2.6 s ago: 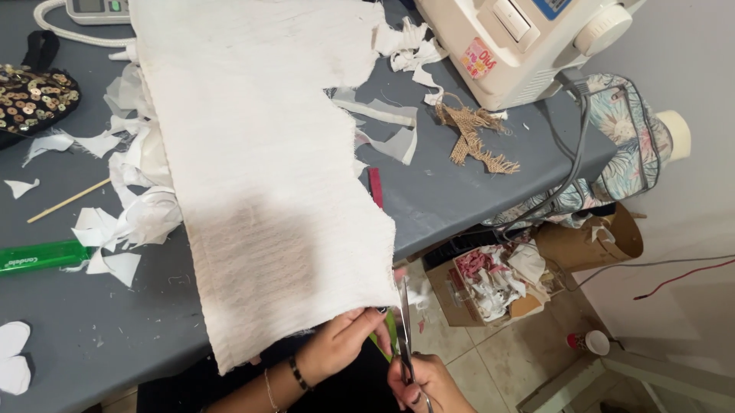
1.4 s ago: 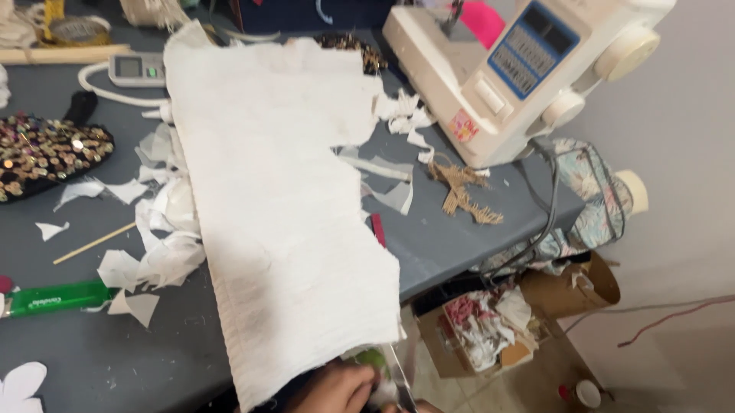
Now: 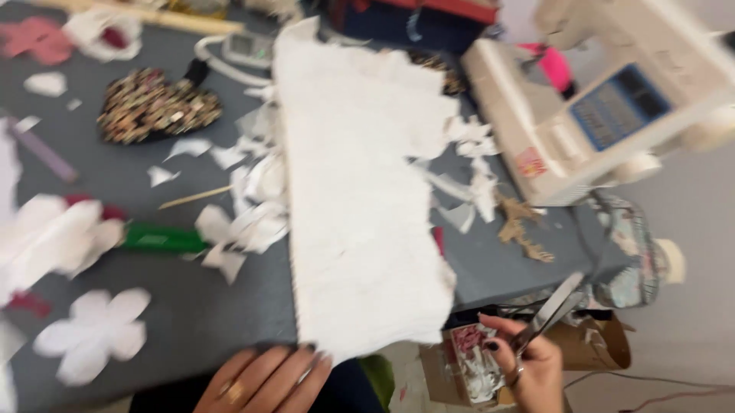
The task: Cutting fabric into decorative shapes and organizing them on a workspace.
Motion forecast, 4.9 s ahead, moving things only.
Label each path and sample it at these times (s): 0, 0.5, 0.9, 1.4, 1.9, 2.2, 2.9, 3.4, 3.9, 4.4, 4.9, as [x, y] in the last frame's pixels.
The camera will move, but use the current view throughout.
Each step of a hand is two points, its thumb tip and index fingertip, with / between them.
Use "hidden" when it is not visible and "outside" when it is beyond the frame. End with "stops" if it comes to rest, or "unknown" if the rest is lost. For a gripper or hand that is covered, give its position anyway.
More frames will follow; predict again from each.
metal scissors: [537, 325] [507, 331] [485, 336] [458, 341] [497, 342] [495, 344] [413, 307] [248, 364] [363, 250] [472, 195] [497, 194]
large white ribbed fabric: [358, 195] [327, 223] [321, 216] [353, 213] [353, 221] [357, 218] [313, 203] [276, 206] [276, 206] [328, 194] [315, 183]
white paper flower template: [94, 334] [94, 334] [123, 327] [107, 330] [113, 331] [196, 319] [277, 364] [260, 398] [148, 261] [154, 238] [154, 238]
left hand: [320, 393]/[327, 368] outside/[255, 410] [155, 385]/[125, 347] [59, 406]/[123, 345] [75, 390]/[117, 354] [187, 398]/[201, 361] outside/[260, 394] outside [114, 325]/[130, 300] [309, 327]/[264, 319] [327, 332]/[314, 349]

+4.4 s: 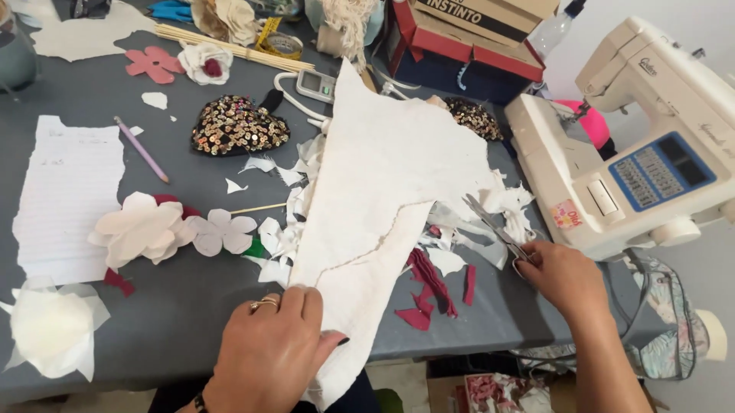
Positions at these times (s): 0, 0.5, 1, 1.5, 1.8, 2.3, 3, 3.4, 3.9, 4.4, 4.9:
metal scissors: [505, 237] [531, 239] [503, 276] stops
large white ribbed fabric: [373, 218] [371, 205] [362, 224] [352, 233] [331, 248] [353, 241] [387, 257] [397, 251] [384, 250] [386, 246] [391, 243]
left hand: [338, 341]/[300, 325] [365, 341]/[351, 357] [392, 394]/[416, 368] unknown
right hand: [520, 264]/[525, 261] [550, 257]/[565, 256] [429, 209]/[414, 209] [353, 181]/[352, 181] [320, 192]/[294, 187] [383, 168]/[371, 159] [445, 238]/[449, 235] [378, 337]/[359, 330] [337, 361]/[319, 293] [324, 319]/[290, 285] [285, 277]/[282, 270]

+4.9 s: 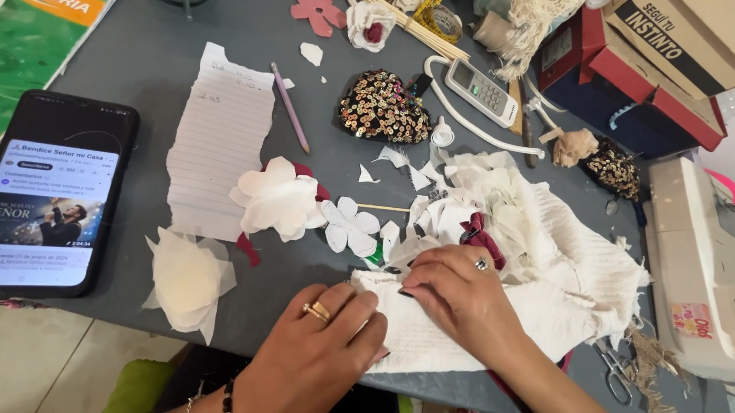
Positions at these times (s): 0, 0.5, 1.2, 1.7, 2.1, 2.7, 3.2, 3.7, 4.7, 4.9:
white paper flower template: [349, 226] [349, 226] [380, 201] [413, 310] [409, 313] [410, 288] [405, 306] [405, 312] [407, 323] [407, 331]
left hand: [383, 339]/[378, 321] [390, 353]/[390, 317] [362, 230]/[377, 218] [394, 341]/[404, 327] [381, 340]/[389, 331] [395, 312]/[400, 313] [382, 361]/[407, 331] [407, 361]/[381, 340] [388, 311]/[386, 284] [390, 320]/[392, 299]
right hand: [406, 288]/[407, 281] [418, 337]/[404, 307] [446, 356]/[450, 341] [450, 365]/[451, 359] [440, 364]/[433, 354] [471, 340]/[462, 325] [430, 374]/[447, 351] [442, 390]/[452, 387] [439, 357]/[434, 347] [442, 350]/[436, 336]

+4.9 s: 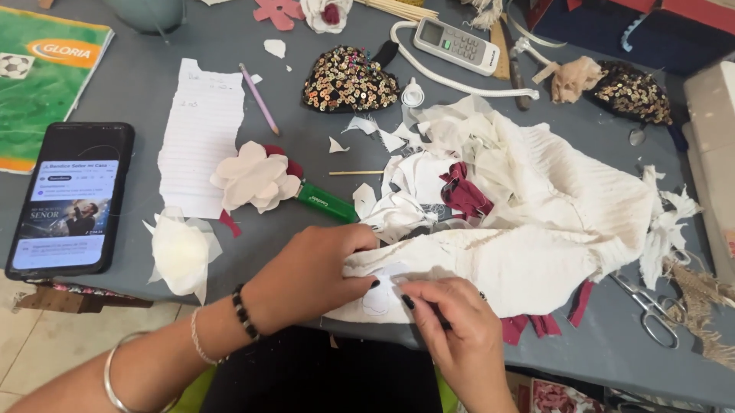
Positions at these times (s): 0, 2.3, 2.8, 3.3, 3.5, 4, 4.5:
large white ribbed fabric: [523, 252] [502, 220] [533, 219] [528, 242] [517, 250] [523, 252] [528, 250]
white paper flower template: [385, 289] hidden [425, 282] [397, 309] [395, 311] [384, 295] [383, 296]
left hand: [367, 281]/[368, 261] [367, 284]/[370, 277] [367, 292]/[380, 253] [373, 296]/[387, 261] [376, 288]/[384, 257] [372, 296]/[374, 240] [369, 284]/[367, 254]

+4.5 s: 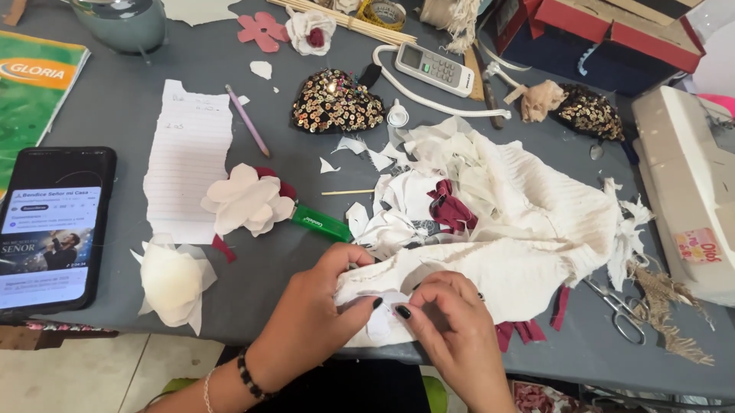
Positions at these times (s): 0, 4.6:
large white ribbed fabric: [517, 262] [485, 271]
white paper flower template: [385, 312] [367, 325]
left hand: [370, 301]/[368, 271] [395, 390]/[405, 355]

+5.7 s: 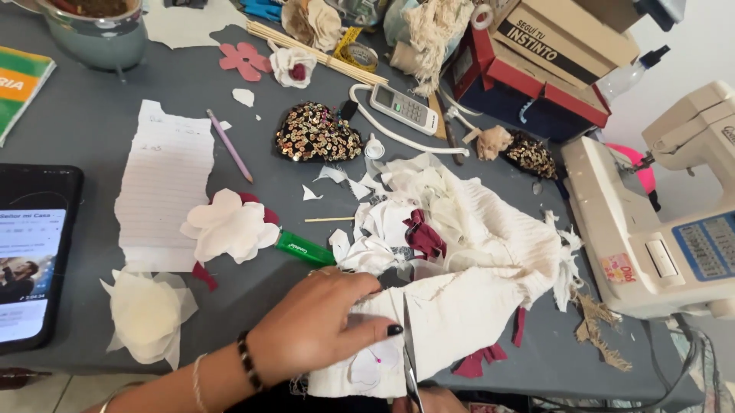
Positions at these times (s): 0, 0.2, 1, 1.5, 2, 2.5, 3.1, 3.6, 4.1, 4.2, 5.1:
metal scissors: hidden [410, 354] [414, 333] [413, 332] [413, 324] [415, 318] [412, 330] [408, 328] [410, 333] [417, 337] [488, 373]
large white ribbed fabric: [482, 287] [482, 291] [489, 284] [489, 279] [489, 279] [487, 276] [484, 279] [491, 275] [493, 284] [494, 284] [476, 299]
white paper flower template: [370, 361] [364, 367] [373, 365] [377, 373] [377, 367] [385, 363] [376, 366] [374, 371] [373, 377] [377, 383] outside
small folded white fabric piece: hidden hidden hidden hidden hidden hidden hidden hidden [359, 378] [364, 381] outside
pink-headed pin: [377, 359] [380, 374] [387, 371] [390, 378] [391, 375] [397, 366] [390, 373] [384, 373] [381, 376] [387, 385] [396, 407]
left hand: [393, 326]/[370, 305] [394, 332]/[345, 319] [403, 311]/[376, 330] [403, 315]/[372, 332] [402, 313]/[371, 333] [404, 306]/[373, 328] [398, 306]/[358, 325] [391, 309]/[385, 319] [390, 316]/[388, 319] [396, 319]/[387, 334] outside/[395, 412]

